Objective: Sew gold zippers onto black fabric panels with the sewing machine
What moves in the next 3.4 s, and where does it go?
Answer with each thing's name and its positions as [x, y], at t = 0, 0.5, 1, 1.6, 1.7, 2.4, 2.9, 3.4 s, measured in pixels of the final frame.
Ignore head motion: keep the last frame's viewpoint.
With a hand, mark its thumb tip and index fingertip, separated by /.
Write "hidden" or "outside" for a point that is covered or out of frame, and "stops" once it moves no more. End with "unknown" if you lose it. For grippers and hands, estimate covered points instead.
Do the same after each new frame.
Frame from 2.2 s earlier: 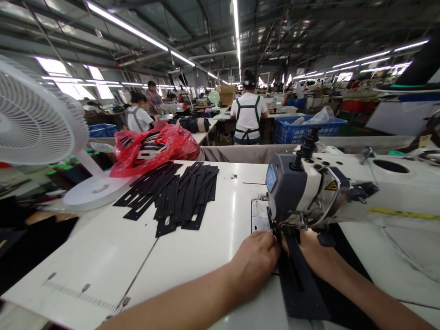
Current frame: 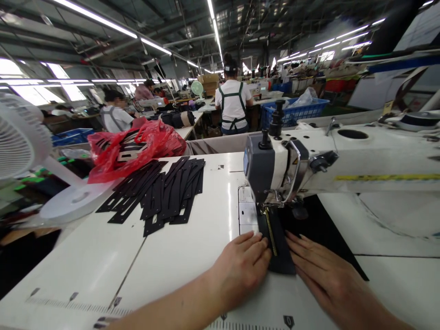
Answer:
black fabric panel with gold zipper: [297, 231] [296, 225] [280, 227] [277, 221] [276, 221] [277, 219] [275, 217] [274, 216]
left hand: [270, 260]/[276, 252] [271, 249]/[274, 248] [269, 230]/[269, 230] [261, 229]/[270, 226] [263, 231]/[269, 226] [265, 228]/[267, 224] [264, 226]/[268, 224] [264, 222]/[265, 223]
right hand: [302, 265]/[280, 253] [299, 259]/[277, 247] [293, 233]/[275, 231] [283, 237]/[271, 228] [283, 237]/[271, 230] [288, 233]/[276, 228] [290, 227]/[275, 221] [288, 225]/[277, 223]

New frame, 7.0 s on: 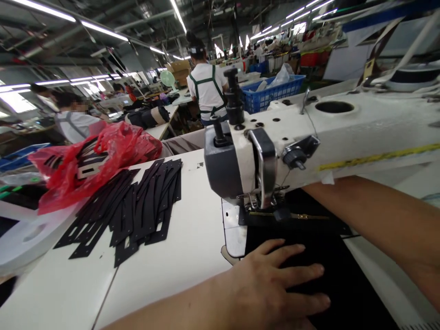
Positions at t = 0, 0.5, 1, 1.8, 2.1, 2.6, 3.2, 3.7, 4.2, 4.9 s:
black fabric panel with gold zipper: [309, 243] [322, 241] [305, 246] [310, 228] [311, 224] [309, 224] [315, 225] [309, 235] [307, 233] [310, 225]
left hand: outside/[329, 298] [335, 325]/[350, 286] [245, 231]/[251, 221] [249, 225]/[252, 223] [251, 223]/[254, 222] [254, 225]/[255, 219] [248, 224]/[253, 223] [229, 206]/[229, 215] [229, 206]/[227, 214] [248, 227]/[254, 223]

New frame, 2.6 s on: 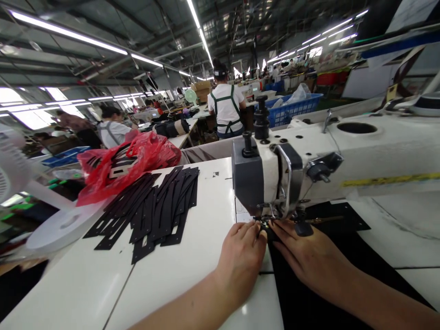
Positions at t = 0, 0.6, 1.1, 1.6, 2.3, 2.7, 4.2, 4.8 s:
black fabric panel with gold zipper: [330, 246] [336, 247] [329, 260] [327, 257] [330, 247] [328, 243] [325, 238] [325, 237]
left hand: [268, 240]/[269, 234] [263, 238]/[267, 238] [242, 218]/[241, 228] [242, 218]/[239, 226] [261, 242]/[268, 238] [263, 234]/[264, 233] [263, 234]/[264, 233] [264, 231]/[264, 231]
right hand: [281, 239]/[267, 225] [279, 238]/[265, 226] [270, 240]/[266, 223] [266, 241]/[266, 222] [280, 239]/[268, 226] [280, 237]/[266, 223] [278, 234]/[268, 222] [278, 232]/[267, 220]

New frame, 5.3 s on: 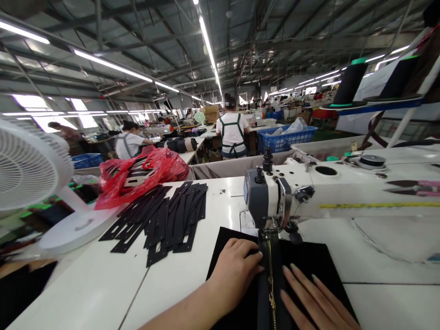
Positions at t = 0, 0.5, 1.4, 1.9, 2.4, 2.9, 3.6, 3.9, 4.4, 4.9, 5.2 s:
black fabric panel with gold zipper: [280, 280] [305, 289] [309, 288] [307, 282] [309, 280] [298, 289] [303, 278] [300, 280] [291, 282] stops
left hand: [262, 264]/[266, 256] [280, 285]/[287, 275] [269, 255]/[276, 255] [261, 263]/[272, 259] [262, 274]/[270, 268] [262, 277]/[275, 269] [266, 264]/[265, 263] [265, 264]/[265, 265] [264, 263]/[268, 259] [261, 249]/[265, 240] [262, 247]/[265, 242]

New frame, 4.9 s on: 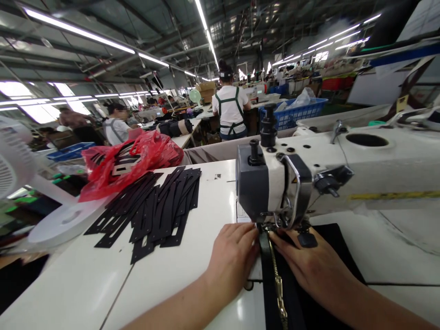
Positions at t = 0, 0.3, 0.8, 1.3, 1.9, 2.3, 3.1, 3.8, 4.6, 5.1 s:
black fabric panel with gold zipper: [296, 284] [296, 282] [298, 286] [301, 292] [308, 298] [303, 299] [300, 297] [301, 279] [309, 264] [298, 264]
left hand: [260, 243]/[265, 233] [262, 241]/[266, 234] [267, 244]/[273, 242] [268, 242]/[272, 242] [271, 261]/[275, 257] [271, 259]/[272, 255] [270, 266]/[274, 257] [270, 262]/[275, 251] [279, 297]/[282, 282] [276, 280]/[280, 273]
right hand: [284, 243]/[270, 237] [285, 243]/[276, 239] [284, 242]/[270, 239] [282, 241]/[269, 238] [292, 263]/[274, 243] [291, 261]/[273, 242] [291, 267]/[275, 244] [279, 258]/[275, 251] [306, 311]/[291, 289] [296, 277]/[283, 248]

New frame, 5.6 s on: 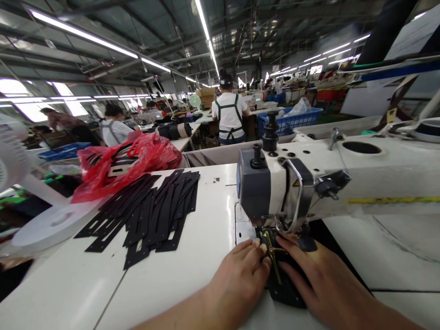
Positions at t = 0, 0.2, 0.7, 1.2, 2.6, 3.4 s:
black fabric panel with gold zipper: [290, 261] [287, 257] [291, 251] [289, 256] [296, 244] [290, 239]
left hand: [273, 267]/[275, 262] [272, 258]/[272, 258] [274, 260]/[276, 251] [268, 263]/[274, 250] [271, 259]/[271, 264] [264, 262]/[268, 257]
right hand: [288, 258]/[273, 238] [286, 249]/[272, 236] [273, 235]/[275, 239] [277, 235]/[281, 239] [289, 266]/[269, 256] [297, 265]/[271, 251]

